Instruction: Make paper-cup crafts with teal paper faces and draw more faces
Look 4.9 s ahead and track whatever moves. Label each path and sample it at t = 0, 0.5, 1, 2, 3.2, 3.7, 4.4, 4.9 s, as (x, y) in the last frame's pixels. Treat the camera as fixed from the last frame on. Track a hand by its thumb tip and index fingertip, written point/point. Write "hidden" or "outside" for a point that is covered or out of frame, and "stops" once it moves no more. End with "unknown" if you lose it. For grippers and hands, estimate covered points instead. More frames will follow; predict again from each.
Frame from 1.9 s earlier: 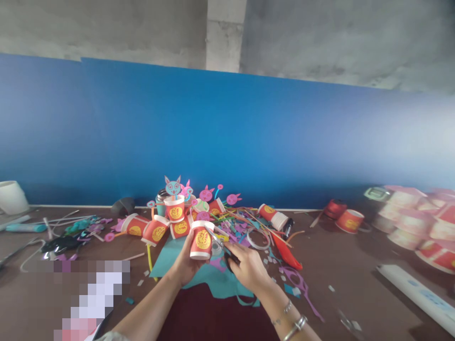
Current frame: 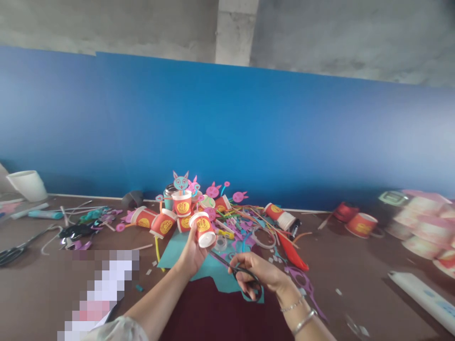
red and white paper cup: (203, 229) (207, 231) (208, 232) (210, 235) (214, 238) (206, 240) (195, 243) (195, 243)
black-handled scissors: (236, 272) (236, 265) (237, 262) (236, 262) (234, 265) (255, 240) (243, 269) (243, 269)
bunch of blue straws: hidden hidden hidden hidden hidden hidden (248, 239) (242, 246)
left hand: (198, 223)/(209, 224) (199, 224)/(215, 231) (201, 224)/(216, 233) (205, 224)/(215, 236) (208, 226)/(220, 239) unknown
right hand: (235, 277)/(232, 271) (236, 264)/(231, 267) (237, 262)/(231, 266) (239, 265)/(233, 266) (236, 271)/(233, 270) (247, 245)/(245, 235) (247, 247)/(245, 250) (250, 255)/(251, 262)

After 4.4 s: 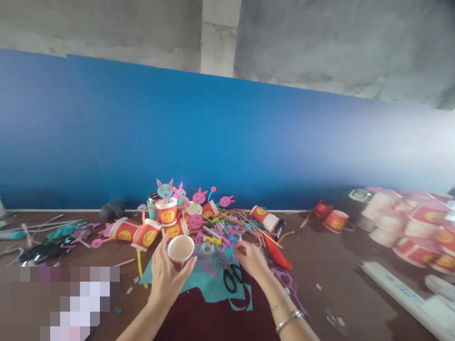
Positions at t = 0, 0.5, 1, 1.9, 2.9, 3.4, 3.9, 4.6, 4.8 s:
bunch of blue straws: (235, 243) (228, 251) (214, 252) (216, 265) (220, 264) (219, 266) (218, 261) (225, 277) (220, 273)
left hand: (191, 255)/(169, 234) (221, 250)/(226, 257) (217, 241)/(222, 246) (218, 241)/(224, 246) (219, 241)/(221, 249) (217, 243)/(221, 246) (215, 239)/(218, 241) (232, 254)/(236, 259) (223, 247)/(226, 247)
right hand: (234, 251)/(233, 255) (237, 260)/(238, 266) (238, 227)/(234, 230) (247, 232)/(247, 236) (235, 224)/(232, 225) (233, 227)/(231, 228) (232, 275)/(227, 274) (240, 241)/(242, 249) (251, 239)/(255, 244)

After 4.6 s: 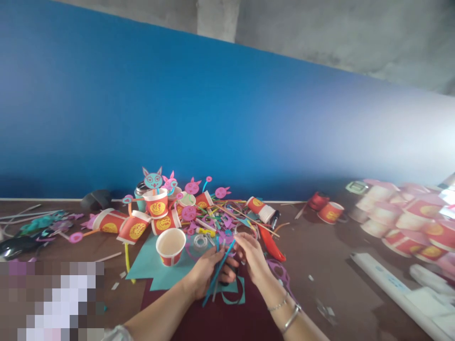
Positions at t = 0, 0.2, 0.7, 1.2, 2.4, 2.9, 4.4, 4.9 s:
bunch of blue straws: (218, 270) (212, 266) (214, 258) (223, 275) (223, 278) (221, 280) (217, 247) (215, 241)
small clear tape roll: (200, 242) (200, 242) (200, 242) (200, 242) (200, 242) (200, 242) (200, 242) (215, 241)
left hand: (226, 246)/(230, 251) (217, 239)/(220, 239) (211, 234)/(212, 235) (228, 247)/(234, 251) (231, 252)/(237, 264) (232, 254)/(238, 264) (226, 235)/(228, 246) (222, 230)/(224, 239)
right hand: (235, 235)/(237, 242) (247, 232)/(250, 237) (223, 266)/(227, 265) (227, 240)/(227, 252) (226, 242)/(222, 240) (228, 241)/(221, 240) (218, 239)/(214, 241) unknown

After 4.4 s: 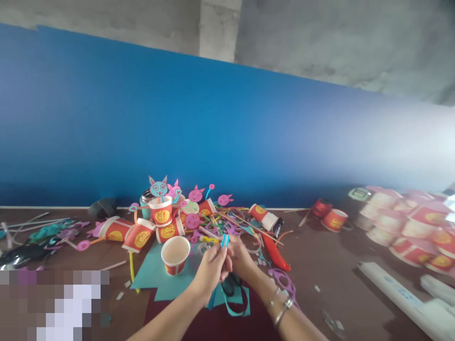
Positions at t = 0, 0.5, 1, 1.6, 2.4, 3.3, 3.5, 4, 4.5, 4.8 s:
bunch of blue straws: (221, 256) (219, 249) (220, 251) (221, 253) (214, 250) (213, 254) (214, 254) (216, 257) stops
small clear tape roll: (204, 249) (219, 249) (236, 248) (239, 254) (233, 244) (230, 244) (231, 243) stops

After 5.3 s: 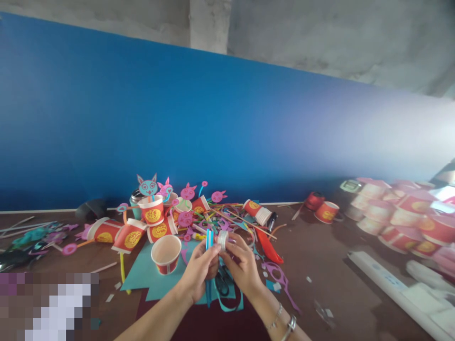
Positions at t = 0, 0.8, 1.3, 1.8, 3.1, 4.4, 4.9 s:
bunch of blue straws: (209, 257) (209, 258) (207, 259) (209, 259) (208, 259) (210, 248) (210, 245)
left hand: (222, 243)/(217, 246) (222, 247)/(213, 250) (219, 252)/(210, 252) (222, 249)/(214, 248) (215, 250)/(207, 254) (222, 244)/(222, 247) (225, 246)/(222, 252)
right hand: (222, 252)/(216, 244) (223, 253)/(218, 246) (222, 254)/(216, 247) (222, 254)/(218, 246) (223, 253)/(218, 246) (226, 253)/(224, 254) (223, 251)/(228, 251)

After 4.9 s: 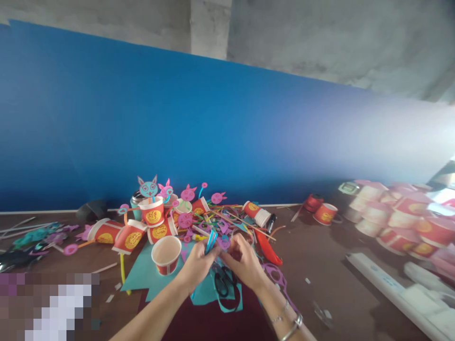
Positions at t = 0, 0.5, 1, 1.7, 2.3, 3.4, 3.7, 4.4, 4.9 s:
bunch of blue straws: (210, 246) (209, 247) (215, 248) (219, 253) (219, 251) (222, 259) (223, 254) (221, 248) (220, 247)
small clear tape roll: (225, 245) (227, 250) (227, 246) (230, 258) (230, 258) (232, 271) (234, 269) (224, 256) (223, 257)
left hand: (224, 247)/(221, 253) (223, 243)/(219, 248) (225, 246)/(224, 256) (227, 258)/(221, 269) (223, 257)/(221, 266) (225, 266)/(226, 280) (222, 264)/(225, 249) (214, 254)/(221, 239) (212, 253)/(218, 241)
right hand: (222, 252)/(227, 252) (227, 247)/(229, 255) (231, 243)/(232, 250) (225, 248)/(225, 254) (225, 248)/(225, 254) (225, 252)/(229, 261) (225, 247)/(238, 259) (230, 240)/(225, 241) (225, 250)/(226, 230)

